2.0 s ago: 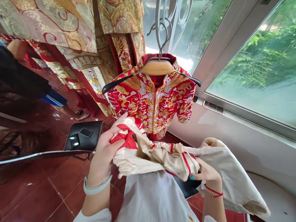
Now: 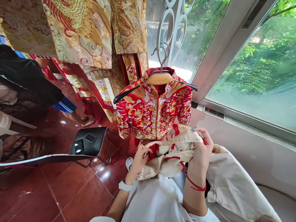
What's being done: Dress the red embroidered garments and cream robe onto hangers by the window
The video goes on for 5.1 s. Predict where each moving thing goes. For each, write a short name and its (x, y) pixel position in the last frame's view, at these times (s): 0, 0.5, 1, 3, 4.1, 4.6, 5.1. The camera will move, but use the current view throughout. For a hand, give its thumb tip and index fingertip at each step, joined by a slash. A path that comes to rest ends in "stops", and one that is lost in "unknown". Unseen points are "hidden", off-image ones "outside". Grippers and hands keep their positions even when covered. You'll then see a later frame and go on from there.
cream garment with red trim: (169, 155) (167, 153) (170, 150) (151, 124) (145, 124) (144, 121) (144, 121)
left hand: (147, 156)/(151, 153) (144, 155)/(149, 147) (150, 157)/(157, 152) (118, 101)/(123, 96) (122, 81)/(127, 69) (108, 69)/(102, 59) (131, 80)/(134, 77)
right hand: (190, 134)/(193, 134) (189, 132)/(192, 132) (191, 129)/(195, 124) (185, 90)/(192, 84) (186, 98)/(192, 89) (186, 100)/(190, 90) (182, 103)/(185, 92)

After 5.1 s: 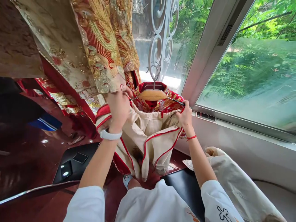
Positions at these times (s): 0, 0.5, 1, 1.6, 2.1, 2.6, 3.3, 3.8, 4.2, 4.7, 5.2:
cream garment with red trim: (143, 137) (145, 140) (147, 141) (156, 138) (157, 133) (158, 130) (152, 134) (153, 133) (153, 132) (149, 134) (148, 136)
left hand: (127, 98)/(130, 95) (122, 101)/(127, 99) (127, 103)/(124, 106) (128, 104)/(124, 108) (128, 106)/(123, 109) (131, 106)/(126, 108) (117, 97)/(121, 107) (130, 84)/(133, 84) (135, 101)/(136, 88) (110, 105)/(112, 109) (108, 110)/(104, 113)
right hand: (178, 113)/(180, 103) (177, 110)/(178, 100) (180, 109)/(182, 96) (197, 104)/(193, 87) (190, 86)/(187, 78) (169, 77)/(169, 70) (177, 100)/(174, 96) (178, 102)/(174, 101) (178, 101)/(174, 94) (180, 100)/(177, 97) (180, 101)/(176, 99)

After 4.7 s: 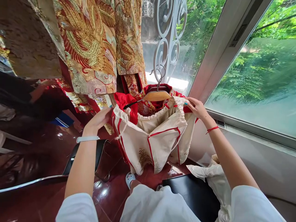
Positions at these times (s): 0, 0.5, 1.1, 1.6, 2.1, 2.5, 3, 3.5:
cream garment with red trim: (152, 136) (150, 138) (147, 143) (146, 147) (145, 152) (147, 153) stops
wooden hanger with black arms: (157, 96) (157, 96) (153, 95) (150, 95) (145, 95) stops
left hand: (116, 105)/(117, 110) (113, 110)/(109, 113) (99, 129)/(99, 129) unknown
right hand: (185, 102)/(182, 100) (185, 104)/(181, 102) (178, 110)/(176, 107) (174, 114)/(172, 109) (164, 126)/(158, 119) (130, 149)/(125, 153) (130, 137)/(122, 133) (132, 134)/(126, 135)

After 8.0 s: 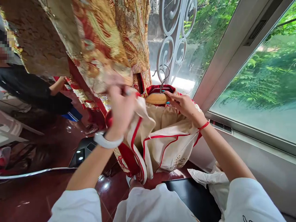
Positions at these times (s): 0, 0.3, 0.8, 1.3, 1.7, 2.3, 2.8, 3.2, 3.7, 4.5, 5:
cream garment with red trim: (157, 139) (156, 135) (155, 134) (154, 137) (160, 136) (158, 139) (158, 132) (158, 133) (158, 136) (158, 137) (160, 134)
left hand: (127, 93)/(124, 89) (144, 107)/(141, 97) (140, 103)/(136, 97) (140, 105)/(138, 103) (143, 107)/(140, 107) (138, 108)/(138, 102) (152, 141)/(151, 137) (162, 145)/(161, 143) (161, 152)/(161, 153) (161, 148)/(158, 154) (162, 121)/(157, 128)
right hand: (170, 100)/(165, 93) (170, 99)/(164, 91) (168, 98)/(163, 90) (196, 112)/(198, 117) (195, 80)/(194, 87) (172, 114)/(174, 115) (166, 133)/(170, 129) (166, 138)/(166, 134) (166, 151)/(166, 151) (158, 152)/(157, 155) (157, 148)/(156, 149)

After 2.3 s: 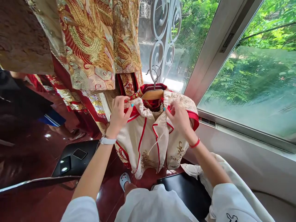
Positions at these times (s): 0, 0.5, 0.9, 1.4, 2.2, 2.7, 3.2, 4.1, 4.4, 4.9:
left hand: (132, 106)/(132, 101) (147, 138)/(146, 134) (156, 142)/(155, 140) (156, 148)/(156, 149) (155, 143)/(153, 150) (156, 116)/(152, 124) (152, 111)/(154, 111) (150, 108)/(140, 92) (150, 95)/(149, 82) (150, 128)/(153, 129)
right hand: (165, 111)/(166, 111) (160, 130)/(163, 126) (160, 134)/(159, 131) (160, 146)/(160, 146) (153, 149)/(152, 152) (152, 145)/(150, 146) (147, 151)/(147, 153) (146, 152)/(144, 154) (147, 157)/(145, 160) (142, 114)/(149, 119)

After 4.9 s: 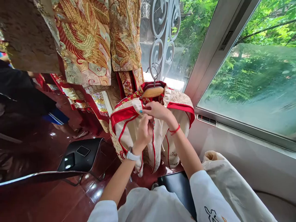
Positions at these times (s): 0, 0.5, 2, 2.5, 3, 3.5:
left hand: (149, 123)/(152, 124) (138, 104)/(137, 97) (150, 140)/(150, 149) (130, 100)/(130, 102) (135, 101)/(129, 99) (123, 94)/(126, 102)
right hand: (142, 110)/(149, 115) (141, 114)/(143, 114) (166, 99)/(166, 94) (165, 98)/(168, 94) (166, 95)/(167, 93) unknown

